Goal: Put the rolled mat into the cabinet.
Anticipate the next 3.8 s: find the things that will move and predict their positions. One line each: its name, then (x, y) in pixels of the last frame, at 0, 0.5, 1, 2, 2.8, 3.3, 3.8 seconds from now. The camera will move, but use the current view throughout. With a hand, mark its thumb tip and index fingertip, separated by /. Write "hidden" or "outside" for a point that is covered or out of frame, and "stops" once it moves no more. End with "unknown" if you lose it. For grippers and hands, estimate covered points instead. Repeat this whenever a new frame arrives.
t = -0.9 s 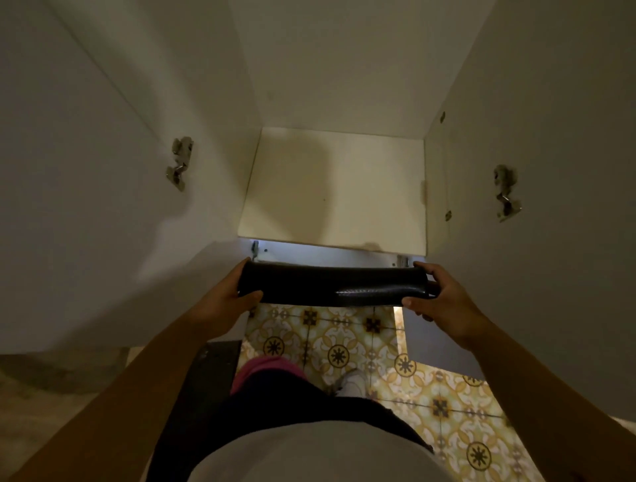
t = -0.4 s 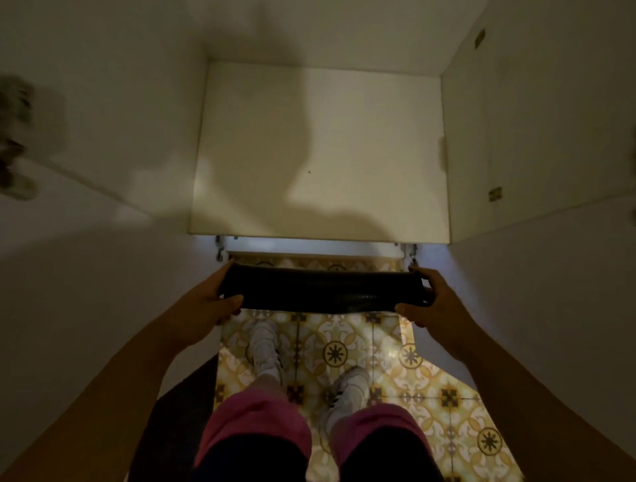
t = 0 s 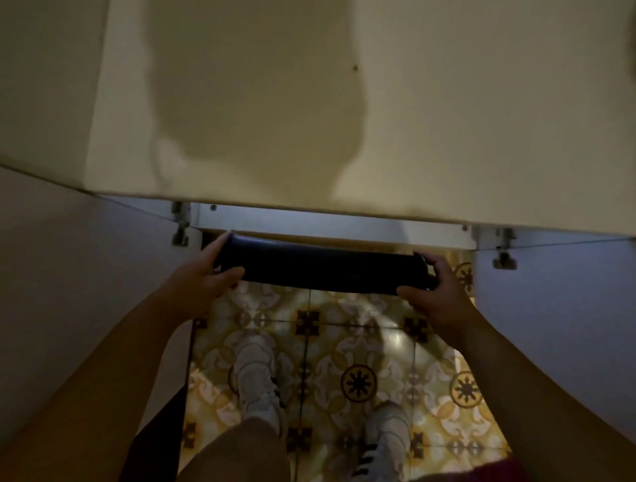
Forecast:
black rolled mat: (325, 265) (297, 225) (297, 209) (280, 190) (213, 169) (215, 169) (214, 164)
left hand: (240, 268)/(233, 228) (238, 236)/(226, 208) (247, 229)/(232, 196) (235, 226)/(230, 219) (216, 215)/(206, 216) (203, 216)/(208, 214) (219, 212)/(211, 205)
right hand: (397, 288)/(412, 253) (349, 236)/(359, 206) (351, 209)/(370, 197) (272, 193)/(290, 191) (227, 175)/(230, 165) (233, 202)/(239, 180) (218, 202)/(230, 177)

